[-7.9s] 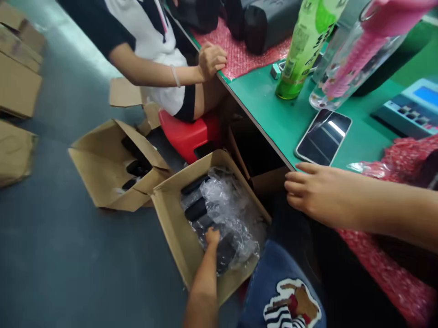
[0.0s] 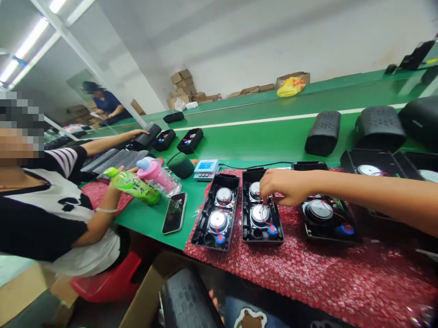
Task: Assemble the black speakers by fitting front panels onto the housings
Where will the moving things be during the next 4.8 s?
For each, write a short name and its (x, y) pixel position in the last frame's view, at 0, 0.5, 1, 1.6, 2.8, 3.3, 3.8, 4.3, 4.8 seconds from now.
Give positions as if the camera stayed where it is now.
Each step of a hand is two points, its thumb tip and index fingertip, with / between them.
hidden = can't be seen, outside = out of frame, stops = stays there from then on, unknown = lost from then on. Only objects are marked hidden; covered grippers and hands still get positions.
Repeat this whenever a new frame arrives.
black speaker housing with two drivers: (261, 209) (254, 213) (256, 212) (262, 212) (269, 247) stops
curved black front panel: hidden hidden hidden outside (284, 171) (265, 210) (264, 214) (265, 213) (263, 219)
right hand: (272, 204)/(265, 208) (258, 220)/(265, 213) (245, 204)/(260, 209) (255, 211)/(272, 210) (295, 241)/(236, 168) (283, 214)/(248, 220) (280, 217)/(244, 222) (285, 223)/(245, 222) (238, 216)/(222, 195)

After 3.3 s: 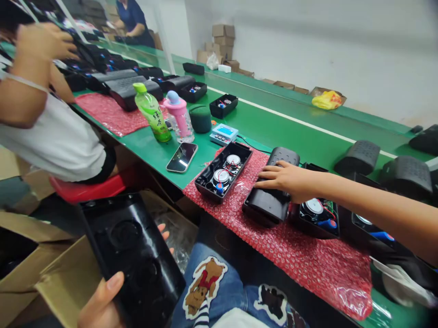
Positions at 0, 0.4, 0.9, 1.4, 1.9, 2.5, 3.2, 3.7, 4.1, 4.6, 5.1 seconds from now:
curved black front panel: (133, 260) (134, 258) (134, 260) (150, 265) (228, 168) (235, 165) (233, 166) (233, 167) (233, 166) (230, 166) (217, 163)
left hand: (104, 271)/(134, 242) (104, 262)/(132, 239) (114, 263)/(143, 230) (106, 256)/(168, 222) (244, 175)/(220, 146) (249, 167)/(227, 148) (245, 169)/(226, 147) (246, 168)/(226, 146) (246, 150)/(228, 125) (244, 175)/(234, 139) (232, 159)/(225, 143)
right hand: (286, 194)/(254, 187) (282, 195)/(250, 187) (283, 202)/(251, 188) (250, 179)/(242, 156) (254, 174)/(254, 173) (259, 175)/(259, 176) (258, 174)/(259, 176) (258, 174)/(259, 176) (258, 174)/(259, 176) (267, 166)/(264, 163) unknown

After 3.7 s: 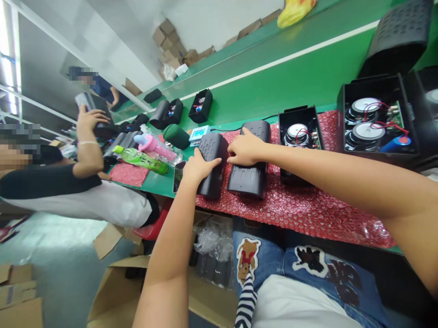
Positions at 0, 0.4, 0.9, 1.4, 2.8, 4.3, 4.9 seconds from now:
black speaker housing with two drivers: (214, 189) (214, 189) (214, 189) (207, 176) (224, 188) (224, 192) (224, 193)
black speaker housing with two drivers: (248, 190) (248, 190) (248, 190) hidden (243, 167) stops
curved black front panel: (211, 164) (208, 164) (209, 164) (196, 169) (207, 187) stops
curved black front panel: (250, 159) (250, 159) (248, 160) hidden (238, 170) stops
left hand: (220, 159)/(196, 150) (206, 145)/(182, 134) (224, 166)/(199, 140) (201, 161)/(196, 147) (206, 181)/(201, 167) (207, 178)/(203, 167) (207, 178)/(203, 167)
right hand: (228, 160)/(235, 159) (228, 160)/(234, 159) (229, 149)/(229, 147) unknown

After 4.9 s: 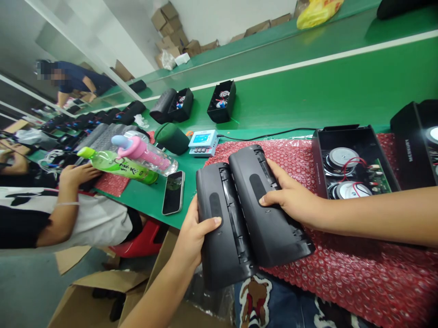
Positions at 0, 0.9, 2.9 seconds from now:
right hand: (262, 201)/(261, 160) (262, 200)/(261, 160) (259, 193)/(267, 160)

